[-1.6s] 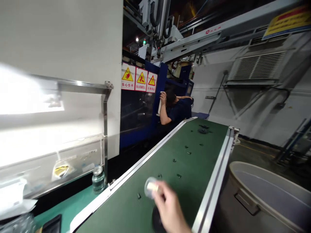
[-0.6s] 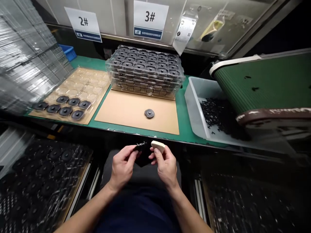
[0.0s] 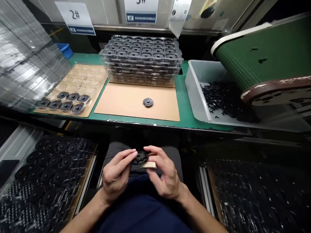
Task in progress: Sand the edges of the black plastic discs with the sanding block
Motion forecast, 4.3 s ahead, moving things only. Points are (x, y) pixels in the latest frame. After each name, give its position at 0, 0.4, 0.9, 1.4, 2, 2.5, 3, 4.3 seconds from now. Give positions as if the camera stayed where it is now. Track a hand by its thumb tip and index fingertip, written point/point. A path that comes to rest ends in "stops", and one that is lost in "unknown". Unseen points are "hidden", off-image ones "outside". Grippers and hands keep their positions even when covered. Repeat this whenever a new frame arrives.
cream sanding block: (149, 165) (143, 148) (150, 138) (140, 141) (139, 139) (140, 147) (138, 140) (136, 147)
black plastic disc: (140, 158) (136, 149) (131, 142) (131, 143) (133, 147) (130, 146) (130, 147) (126, 145)
left hand: (130, 161)/(138, 153) (139, 158)/(135, 138) (132, 144)/(131, 135) (132, 147)/(130, 135) (129, 144)/(134, 137) (125, 140)/(132, 137) (126, 140)/(133, 138) (123, 140)/(128, 136)
right hand: (151, 167)/(146, 164) (142, 146)/(142, 153) (149, 137)/(148, 138) (140, 142)/(140, 145) (140, 140)/(136, 140) (139, 145)/(138, 148) (138, 142)/(135, 143) (136, 145)/(136, 149)

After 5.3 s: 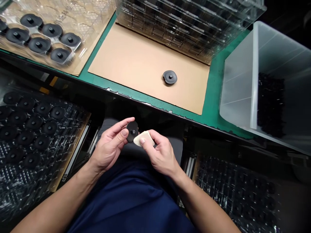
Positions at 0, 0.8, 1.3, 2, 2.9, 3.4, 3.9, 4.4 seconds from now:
cream sanding block: (143, 138) (143, 135) (133, 150) (142, 133) (145, 128) (146, 150) (147, 147) (154, 147)
black plastic disc: (132, 131) (130, 132) (133, 156) (134, 141) (134, 134) (137, 136) (140, 134) (145, 133)
left hand: (130, 128)/(133, 120) (129, 131)/(129, 119) (134, 136)/(139, 146) (130, 135)/(136, 131) (130, 137)/(130, 121) (133, 132)/(136, 122) (146, 137)/(142, 123) (148, 123)/(143, 125)
right hand: (142, 136)/(142, 143) (142, 137)/(143, 143) (138, 148)/(131, 145) (141, 135)/(140, 138) (143, 131)/(144, 136) (146, 135)/(145, 144) (149, 133)/(150, 147) (154, 131)/(153, 145)

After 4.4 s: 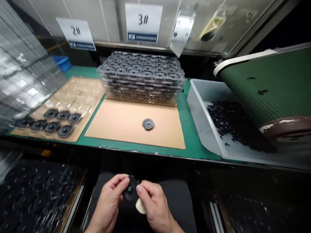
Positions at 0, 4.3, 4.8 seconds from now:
cream sanding block: (140, 206) (179, 135) (179, 135)
black plastic disc: (131, 189) (123, 115) (123, 115)
right hand: (137, 186)/(142, 202) (181, 136)/(178, 130) (181, 135)/(179, 130)

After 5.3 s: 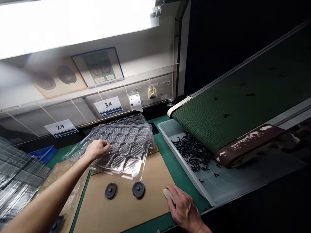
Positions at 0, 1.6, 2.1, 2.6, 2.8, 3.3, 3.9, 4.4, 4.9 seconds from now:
cream sanding block: (168, 194) (166, 195) (167, 196) (167, 194) (168, 192) (169, 191) (167, 195) outside outside
black plastic disc: (111, 190) (111, 190) (111, 190) (119, 179) (132, 140) (143, 129) (143, 129) hidden hidden
black plastic disc: (138, 190) (138, 190) (138, 190) (138, 190) (138, 190) (138, 190) (138, 193) outside outside
clear plastic tray: (113, 149) (119, 132) (118, 135) stops
left hand: (110, 144)/(106, 150) (80, 160)/(74, 153) (93, 177)/(92, 172) (122, 180)/(120, 168) (136, 144)/(134, 131) (136, 131)/(135, 126) (147, 193)/(142, 184) outside outside
right hand: (170, 194)/(165, 187) (167, 195)/(164, 188) (168, 195)/(164, 188) (169, 194)/(165, 187) (170, 193)/(166, 187) (173, 193)/(168, 187) (172, 195)/(166, 189) outside outside

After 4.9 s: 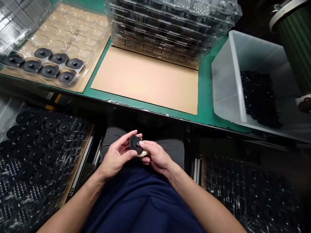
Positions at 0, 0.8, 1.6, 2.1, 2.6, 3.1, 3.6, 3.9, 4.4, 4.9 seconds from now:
cream sanding block: (143, 153) (151, 144) (150, 135) (152, 142) (155, 146) (156, 140) (157, 144) (149, 143) stops
black plastic disc: (136, 144) (137, 141) (136, 144) (138, 145) (138, 144) (143, 150) (139, 139) (142, 152) (141, 151) (143, 156)
left hand: (137, 151)/(137, 132) (142, 146)/(139, 126) (133, 135)/(139, 129) (137, 133)/(143, 133) (140, 134)/(144, 133) (145, 137)/(152, 138) (141, 131)/(144, 126) (145, 134)/(152, 140) (145, 138)/(149, 148) (144, 139)/(151, 153)
right hand: (139, 141)/(138, 150) (150, 143)/(151, 149) (152, 137)/(149, 140) (152, 142)/(155, 148) (155, 144)/(158, 150) (158, 144)/(153, 142) (158, 142)/(157, 148) (155, 143)/(148, 140) (152, 144)/(146, 142) (152, 146)/(145, 145)

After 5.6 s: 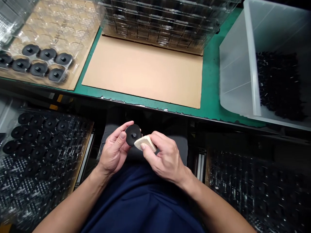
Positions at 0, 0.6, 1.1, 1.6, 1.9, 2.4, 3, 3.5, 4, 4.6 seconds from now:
cream sanding block: (145, 144) (151, 138) (142, 145) (147, 141) (152, 136) (146, 141) (153, 155) (154, 153) (159, 154) (162, 158)
black plastic disc: (133, 135) (137, 136) (139, 152) (140, 135) (137, 131) (145, 150) (142, 142) (143, 142) (149, 143) (152, 144)
left hand: (127, 130)/(131, 122) (134, 136)/(134, 124) (137, 139)/(144, 145) (141, 143)/(137, 125) (138, 138)/(132, 120) (138, 144)/(145, 135) (144, 134)/(146, 128) (152, 143)/(143, 122) (151, 134)/(151, 133) (156, 130)/(152, 136)
right hand: (146, 142)/(150, 151) (149, 138)/(150, 145) (146, 145)/(140, 143) (146, 140)/(150, 149) (150, 136)/(153, 143) (148, 141)/(142, 140) (150, 141)/(149, 152) (152, 138)/(154, 151) (155, 140)/(154, 150) (159, 142)/(163, 155)

